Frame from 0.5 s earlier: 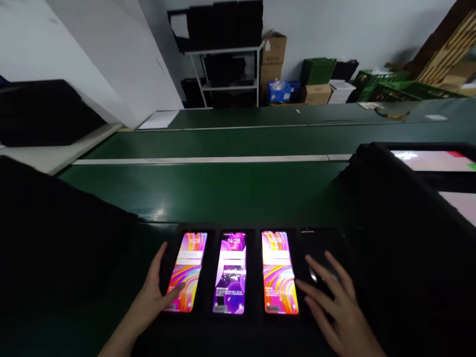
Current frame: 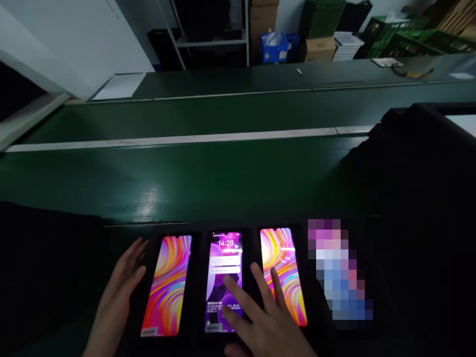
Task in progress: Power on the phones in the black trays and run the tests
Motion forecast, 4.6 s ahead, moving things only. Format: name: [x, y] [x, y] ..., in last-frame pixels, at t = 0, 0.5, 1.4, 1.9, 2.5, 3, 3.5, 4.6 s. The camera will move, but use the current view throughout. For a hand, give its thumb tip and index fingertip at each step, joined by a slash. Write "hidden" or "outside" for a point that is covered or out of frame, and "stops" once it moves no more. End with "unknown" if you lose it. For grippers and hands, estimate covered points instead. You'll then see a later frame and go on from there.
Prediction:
right hand: [225, 333]/[223, 294] [358, 289]/[339, 275] [248, 314]/[236, 310] [246, 304]/[231, 293] [250, 292]/[231, 275] [245, 293]/[235, 273] [245, 288]/[237, 263] [249, 291]/[241, 275]

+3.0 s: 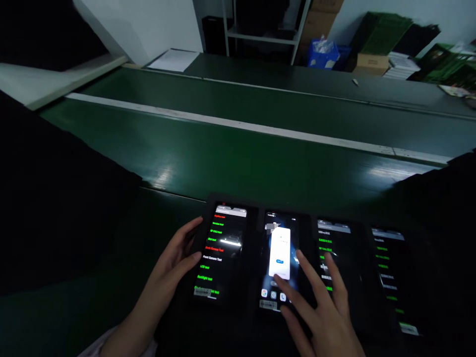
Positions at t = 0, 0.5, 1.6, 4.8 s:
left hand: [203, 244]/[198, 218] [203, 244]/[198, 218] [206, 261]/[195, 212] unknown
right hand: [291, 302]/[278, 277] [292, 297]/[285, 267] [303, 303]/[289, 281] unknown

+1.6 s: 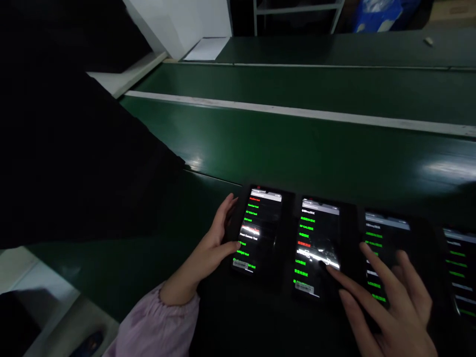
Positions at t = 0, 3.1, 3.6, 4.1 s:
black foam tray of four phones: hidden hidden [378, 324] [346, 260]

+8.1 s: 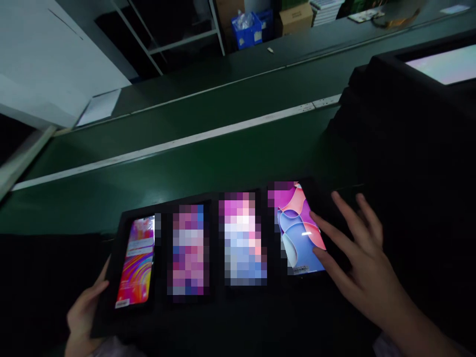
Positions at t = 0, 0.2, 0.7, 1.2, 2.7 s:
black foam tray of four phones: [214, 248] [227, 249] [230, 243] stops
left hand: [116, 261]/[119, 245] [141, 270]/[125, 241] [134, 255]/[138, 233] [127, 264]/[133, 234] unknown
right hand: [318, 245]/[308, 215] [287, 274]/[271, 258] [234, 275]/[222, 255] [216, 277]/[208, 250] [338, 255]/[320, 262]

